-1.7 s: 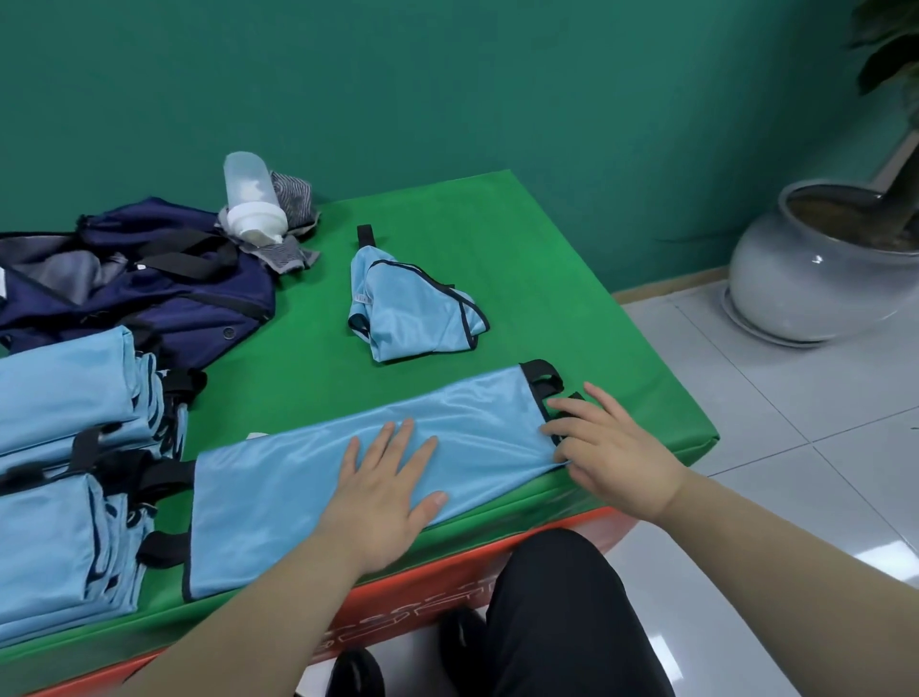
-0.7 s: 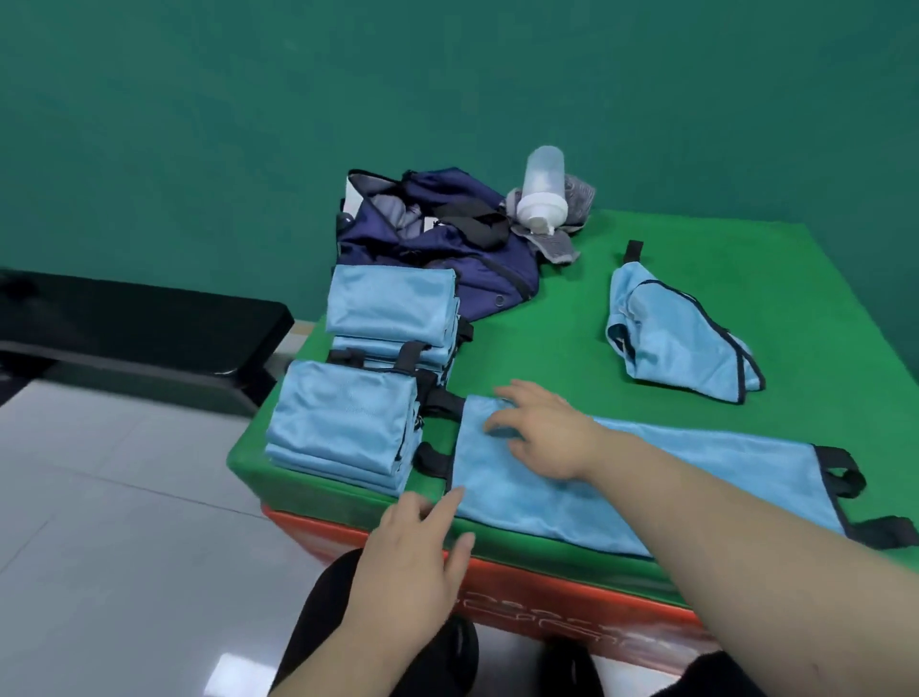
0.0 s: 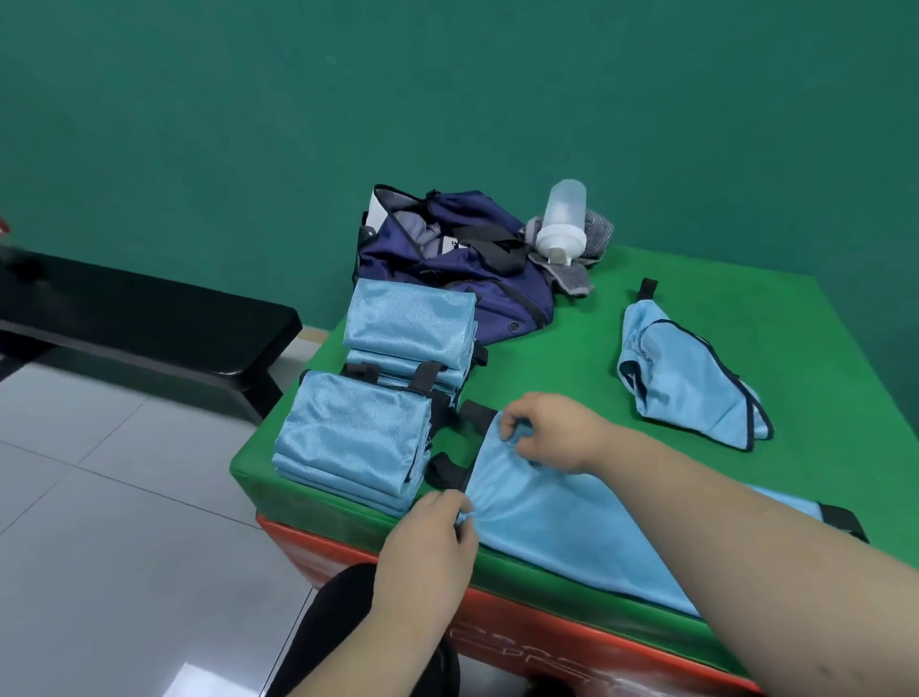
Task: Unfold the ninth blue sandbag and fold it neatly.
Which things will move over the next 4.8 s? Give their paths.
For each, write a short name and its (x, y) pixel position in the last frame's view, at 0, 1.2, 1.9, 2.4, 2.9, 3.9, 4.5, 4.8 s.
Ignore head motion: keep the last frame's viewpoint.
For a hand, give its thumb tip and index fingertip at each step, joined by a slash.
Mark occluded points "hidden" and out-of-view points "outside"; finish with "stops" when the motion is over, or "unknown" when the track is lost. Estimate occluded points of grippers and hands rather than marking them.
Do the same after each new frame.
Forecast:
light blue vest with black trim: (603, 532) (701, 102) (606, 500) (580, 502) (572, 495) (581, 498) stops
left hand: (471, 514)/(475, 502) outside (531, 518)/(571, 511) (517, 510)/(549, 487) (513, 453)/(522, 446) (526, 449)/(533, 443) (542, 438)/(560, 414) (530, 414)/(550, 413)
right hand: (523, 443)/(506, 441) outside (684, 546)/(679, 534) (646, 543)/(627, 530) (576, 422)/(571, 407) (635, 446)/(643, 423) (631, 431)/(638, 413) (640, 444)/(649, 451)

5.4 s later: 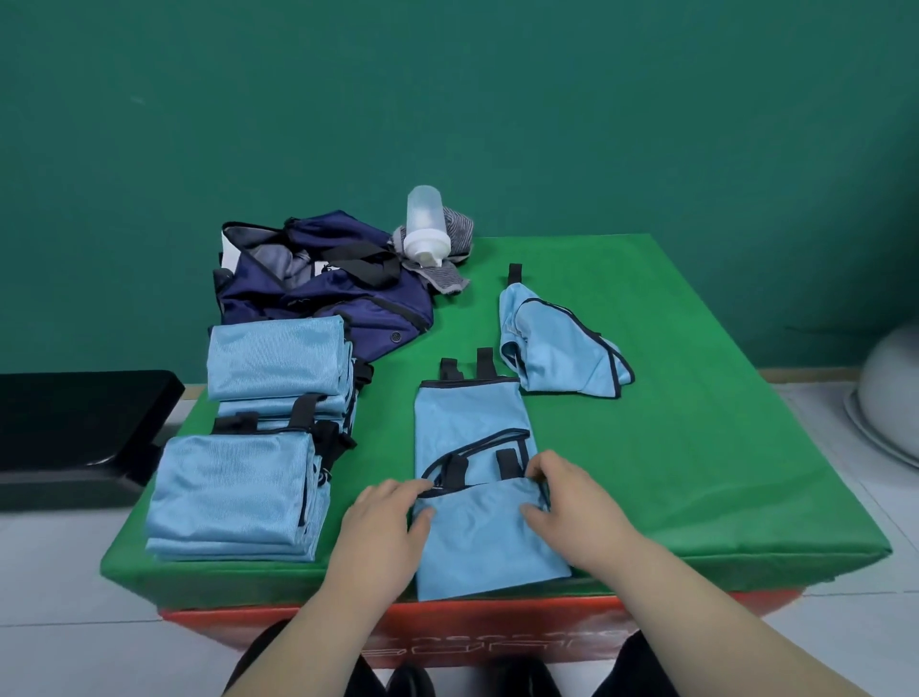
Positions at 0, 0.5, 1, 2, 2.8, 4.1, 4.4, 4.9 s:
light blue vest with black trim: (481, 489) (480, 493) (487, 486) (486, 461) (480, 456) (470, 441) (477, 434) (472, 428)
left hand: (433, 500)/(431, 473) (443, 507)/(452, 496) (433, 481)/(439, 473) (437, 403)/(448, 395) (437, 397)/(451, 386) (471, 448)/(456, 389) (451, 420)/(451, 389) (469, 510)/(462, 466)
right hand: (526, 503)/(530, 478) (524, 502)/(519, 476) (535, 496)/(531, 472) (539, 438)/(534, 416) (524, 413)/(509, 406) (478, 436)/(479, 390) (499, 432)/(497, 390) (528, 464)/(519, 469)

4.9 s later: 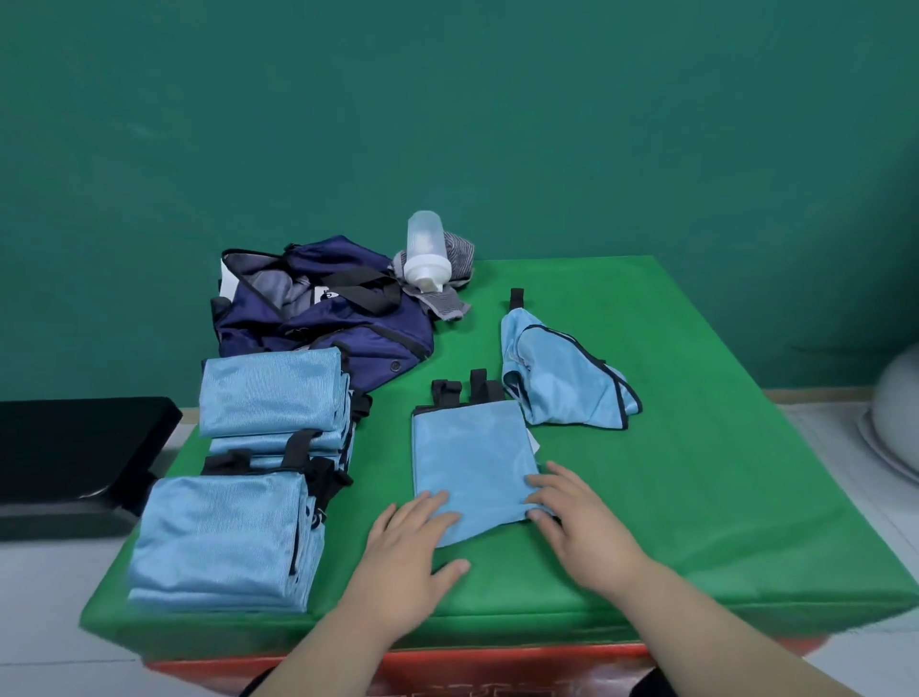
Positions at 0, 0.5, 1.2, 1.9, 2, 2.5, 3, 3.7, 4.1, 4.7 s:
light blue vest with black trim: (474, 464) (515, 547) (507, 522) (495, 522) (495, 523) (487, 524) (290, 541) (190, 528) (236, 537) (236, 537)
left hand: (471, 555)/(464, 505) (464, 572)/(475, 548) (484, 545)/(486, 515) (468, 532)/(462, 483) (463, 532)/(460, 484) (438, 525)/(451, 488) (239, 533)/(252, 479) (151, 517)/(183, 476) (219, 522)/(232, 471) (482, 468)/(493, 437)
right hand: (532, 505)/(524, 507) (576, 558)/(582, 564) (536, 485)/(551, 465) (528, 511)/(517, 476) (529, 509)/(516, 479) (536, 514)/(520, 480) (381, 516)/(364, 494) (290, 518)/(257, 498) (311, 514)/(281, 497) (558, 453)/(545, 431)

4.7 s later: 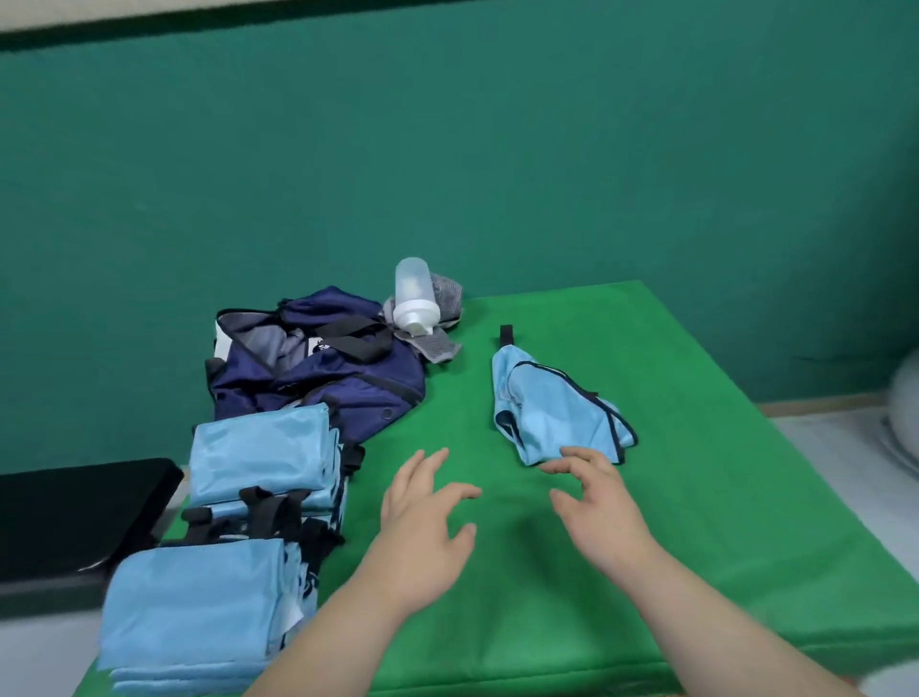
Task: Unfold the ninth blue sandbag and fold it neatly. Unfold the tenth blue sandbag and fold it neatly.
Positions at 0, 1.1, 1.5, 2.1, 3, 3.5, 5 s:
light blue vest with black trim: (556, 412) (565, 415) (589, 409) (528, 493) (532, 546) (506, 569) (490, 595)
left hand: (475, 519)/(485, 485) (565, 367)/(566, 361) (545, 325)/(560, 311) (424, 344)/(405, 354) (498, 464)/(514, 387) (505, 436)/(506, 452) (482, 465)/(510, 455)
right hand: (553, 496)/(538, 474) (606, 400)/(607, 396) (623, 352)/(614, 346) (583, 415)/(567, 413) (577, 429)/(549, 429) (548, 494)/(546, 457) (499, 480)/(526, 483)

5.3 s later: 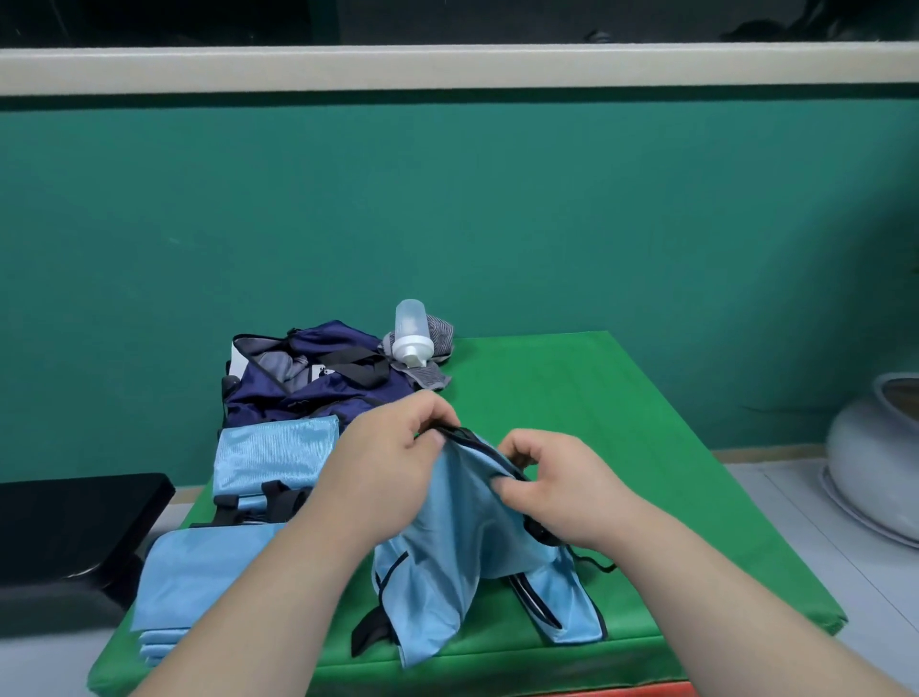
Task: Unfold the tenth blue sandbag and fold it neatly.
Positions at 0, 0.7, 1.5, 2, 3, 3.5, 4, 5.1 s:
light blue vest with black trim: (471, 543) (467, 538) (472, 549) (481, 542) (511, 475) (527, 435) (543, 356) (521, 349)
left hand: (437, 433)/(458, 428) (431, 437)/(451, 434) (454, 475)/(458, 478) (485, 450)/(471, 433) (461, 409)/(449, 412) (433, 351)/(401, 346) (347, 200)/(349, 211) (396, 258)/(391, 265)
right hand: (496, 482)/(502, 482) (494, 475)/(498, 473) (530, 465)/(523, 473) (535, 486)/(511, 454) (617, 350)/(621, 354) (691, 272)/(705, 282) (719, 160)/(717, 180) (639, 243)/(645, 264)

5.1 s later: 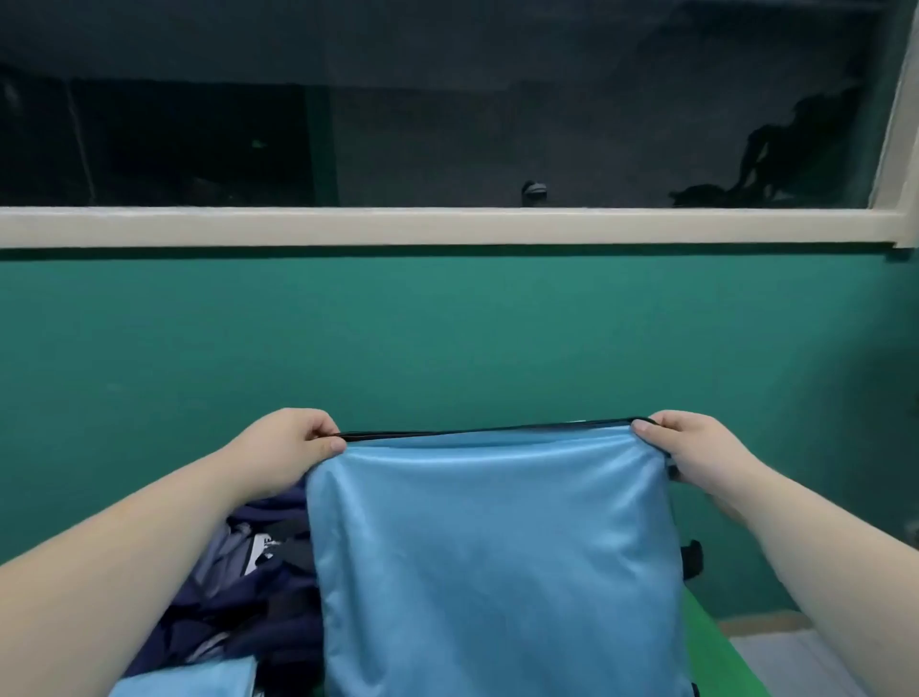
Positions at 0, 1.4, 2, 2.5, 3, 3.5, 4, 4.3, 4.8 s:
light blue vest with black trim: (498, 568) outside outside outside outside outside stops
left hand: (344, 443)/(336, 453) outside outside outside (585, 648)/(567, 627) (598, 646)/(590, 640) (589, 657)/(597, 620) (597, 638)/(600, 621) (608, 652)/(599, 608)
right hand: (631, 423)/(641, 447) outside outside outside (624, 655)/(640, 667) (638, 648)/(639, 653) stops

